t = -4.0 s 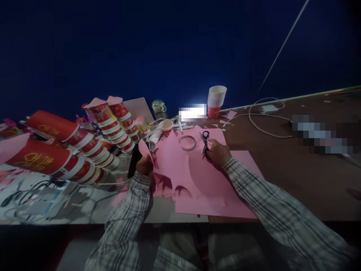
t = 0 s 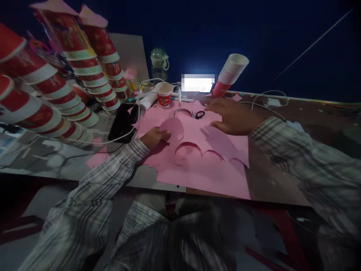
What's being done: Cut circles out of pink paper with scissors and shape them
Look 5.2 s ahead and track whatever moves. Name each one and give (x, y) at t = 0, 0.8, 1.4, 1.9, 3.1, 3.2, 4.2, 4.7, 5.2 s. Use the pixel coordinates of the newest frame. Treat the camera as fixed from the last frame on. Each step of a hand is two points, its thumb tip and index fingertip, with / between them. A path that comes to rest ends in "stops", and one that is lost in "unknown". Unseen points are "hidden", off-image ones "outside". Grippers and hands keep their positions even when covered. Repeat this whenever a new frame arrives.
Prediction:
black-handled scissors: (196, 115) (196, 115) (196, 115) (196, 115) (196, 115) (196, 115) (192, 124) (193, 129) (198, 131)
pink paper circle: (172, 131) (171, 126) (177, 122) (178, 131) (178, 137) (178, 138) (173, 128) stops
pink paper sheet with scalloped cutouts: (208, 139) (222, 137) (245, 134) stops
left hand: (173, 132)/(167, 137) (170, 126)/(168, 133) (177, 124)/(179, 129) (180, 138)/(180, 139) (172, 131)/(170, 132) (172, 132)/(171, 133) (167, 126)/(164, 117) stops

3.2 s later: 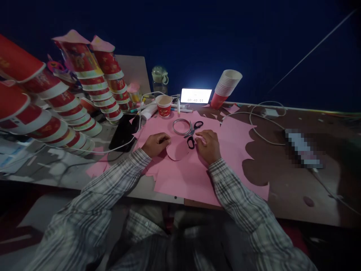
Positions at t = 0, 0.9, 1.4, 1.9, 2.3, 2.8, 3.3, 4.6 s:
black-handled scissors: (192, 132) (191, 134) (192, 138) (197, 141) (197, 141) (196, 143) (202, 139) (182, 150)
pink paper circle: (177, 148) (172, 137) (172, 139) (172, 138) (171, 137) (172, 138) (172, 135) (168, 128)
left hand: (172, 141)/(170, 142) (166, 135)/(164, 127) (166, 136)/(165, 128) (165, 135)/(165, 128) (165, 135)/(165, 128) (166, 135)/(165, 128) (165, 135)/(164, 127) (165, 131)/(159, 121)
right hand: (198, 137)/(195, 134) (192, 140)/(197, 125) (193, 147)/(196, 127) (202, 146)/(202, 135) (202, 147)/(202, 140) (200, 150)/(202, 143) (202, 142)/(202, 136) (180, 161)/(179, 156)

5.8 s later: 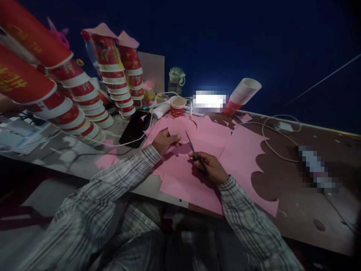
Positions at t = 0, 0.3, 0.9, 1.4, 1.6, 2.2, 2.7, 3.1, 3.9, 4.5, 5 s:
black-handled scissors: (194, 152) (194, 153) (193, 152) (193, 152) (193, 153) (193, 153) (194, 153) (195, 153) (194, 153) (194, 153) (203, 148)
left hand: (183, 136)/(180, 134) (183, 136)/(180, 133) (185, 137)/(181, 134) (185, 136)/(181, 133) (185, 137)/(181, 133) (183, 136)/(180, 134) (179, 131)/(177, 127) (182, 136)/(180, 132) (185, 138)/(182, 136) (182, 134)/(179, 133) (176, 130)/(172, 131)
right hand: (192, 162)/(189, 157) (191, 164)/(189, 157) (191, 163)/(188, 157) (191, 163)/(188, 157) (190, 163)/(188, 157) (191, 162)/(188, 156) (192, 164)/(189, 158) (194, 162)/(190, 158) (194, 162)/(190, 157) (193, 163)/(189, 158) (202, 155)/(204, 147)

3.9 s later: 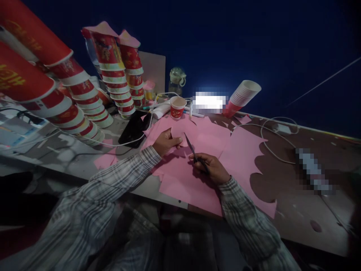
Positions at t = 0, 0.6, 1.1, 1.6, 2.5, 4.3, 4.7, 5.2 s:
black-handled scissors: (194, 154) (194, 154) (203, 149) (207, 148) (207, 155) stops
pink paper circle: (182, 133) (180, 128) (175, 127) (179, 133) (184, 138) (184, 148) (184, 151) (187, 154)
white glue stick: (191, 109) (191, 109) (191, 109) (191, 109) (191, 109) (247, 127) (205, 140) (209, 142)
left hand: (185, 139)/(182, 137) (182, 135)/(179, 133) (176, 131)/(172, 132) (179, 135)/(174, 132) (179, 138)/(177, 135) (182, 148)/(185, 141) (188, 157)/(185, 151) (186, 155)/(184, 146)
right hand: (194, 163)/(190, 158) (193, 164)/(189, 159) (202, 156)/(204, 148) (202, 154)/(207, 151) unknown

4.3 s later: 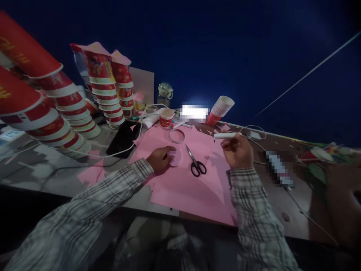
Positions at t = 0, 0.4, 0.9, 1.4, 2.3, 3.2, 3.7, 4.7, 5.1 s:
white glue stick: (225, 135) (192, 147) (196, 149) (190, 155) (187, 156) (184, 159) (182, 162) (182, 162) (184, 158)
left hand: (172, 156)/(175, 150) (178, 164)/(175, 159) (176, 163)/(174, 154) (178, 172)/(179, 159) stops
right hand: (234, 133)/(233, 137) (198, 143)/(195, 144) (197, 146)/(196, 145) (188, 152)/(188, 152) (186, 154)/(186, 154) (182, 159)/(181, 159) (181, 162)/(179, 160) (181, 162)/(180, 162) (182, 160)/(181, 159)

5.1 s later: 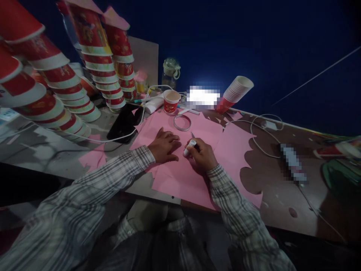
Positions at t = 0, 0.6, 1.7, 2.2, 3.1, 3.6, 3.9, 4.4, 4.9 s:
white glue stick: (190, 148) (190, 147) (192, 147) (197, 143) (189, 146) (193, 144) (191, 150) (194, 147) (198, 144)
right hand: (187, 149)/(185, 148) (188, 147)/(188, 147) (188, 147)/(189, 147) (197, 142)/(196, 140) (188, 146)/(187, 144) (192, 143)/(191, 141) (191, 146)/(190, 145) (193, 142)/(193, 143) (197, 142)/(197, 142)

